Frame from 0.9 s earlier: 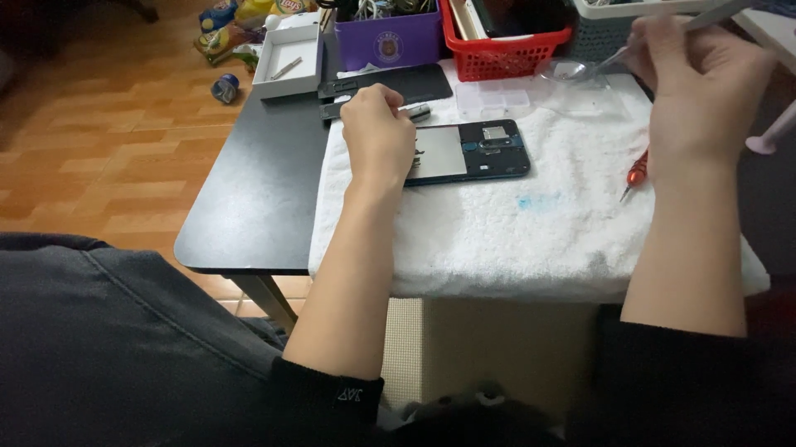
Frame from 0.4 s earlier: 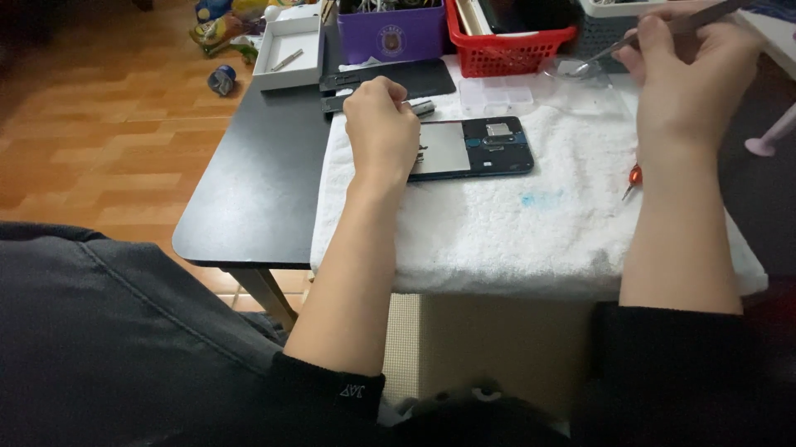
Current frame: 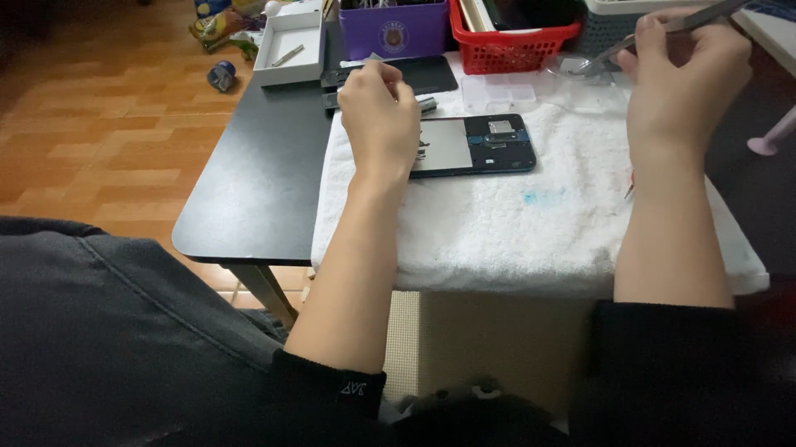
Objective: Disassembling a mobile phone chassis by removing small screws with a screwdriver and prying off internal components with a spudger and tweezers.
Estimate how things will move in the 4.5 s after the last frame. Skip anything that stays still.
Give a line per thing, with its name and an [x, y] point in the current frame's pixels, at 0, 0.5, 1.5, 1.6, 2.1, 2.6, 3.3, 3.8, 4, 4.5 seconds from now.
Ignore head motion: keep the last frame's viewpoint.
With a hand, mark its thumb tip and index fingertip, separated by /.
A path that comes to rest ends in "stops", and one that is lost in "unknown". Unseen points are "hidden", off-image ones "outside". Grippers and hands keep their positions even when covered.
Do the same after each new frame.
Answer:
metal tweezers: [659, 31] [668, 26] [600, 29] [568, 46] [463, 101] [454, 106] [455, 108] [459, 109] [463, 106] [541, 63]
left hand: [391, 85]/[400, 80] [393, 82]/[402, 80] [351, 124]/[360, 134] [355, 130]/[362, 141] [363, 114]/[360, 118] [362, 109]/[361, 115] [367, 119]/[360, 118] [366, 122]/[360, 120] [368, 121]/[360, 119] [372, 121]/[365, 124]
right hand: [648, 18]/[641, 30] [637, 22]/[631, 33] [571, 16]/[559, 18] [540, 36]/[530, 30] [418, 95]/[414, 90] [411, 98]/[407, 91] [414, 102]/[409, 93] [416, 105]/[411, 96] [420, 101]/[415, 94] [486, 53]/[480, 43]

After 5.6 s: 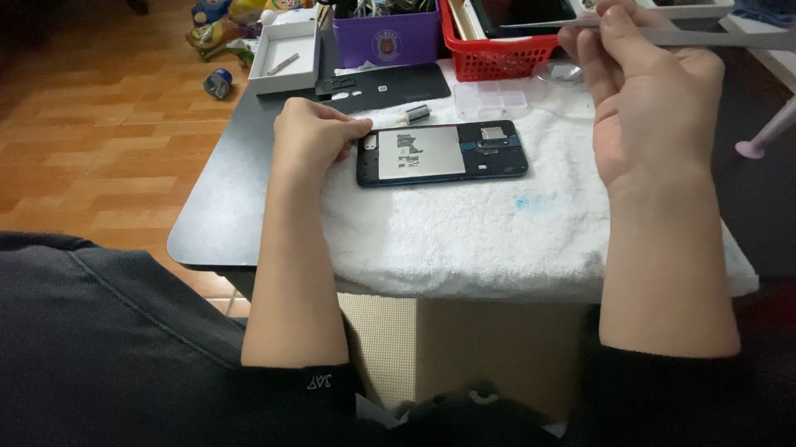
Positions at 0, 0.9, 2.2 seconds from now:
metal tweezers: [654, 35] [679, 35] [678, 54]
left hand: [371, 126]/[361, 133] [367, 129]/[362, 136] [329, 135]/[351, 150]
right hand: [610, 12]/outside [633, 12]/[639, 2] [622, 51]/[615, 46]

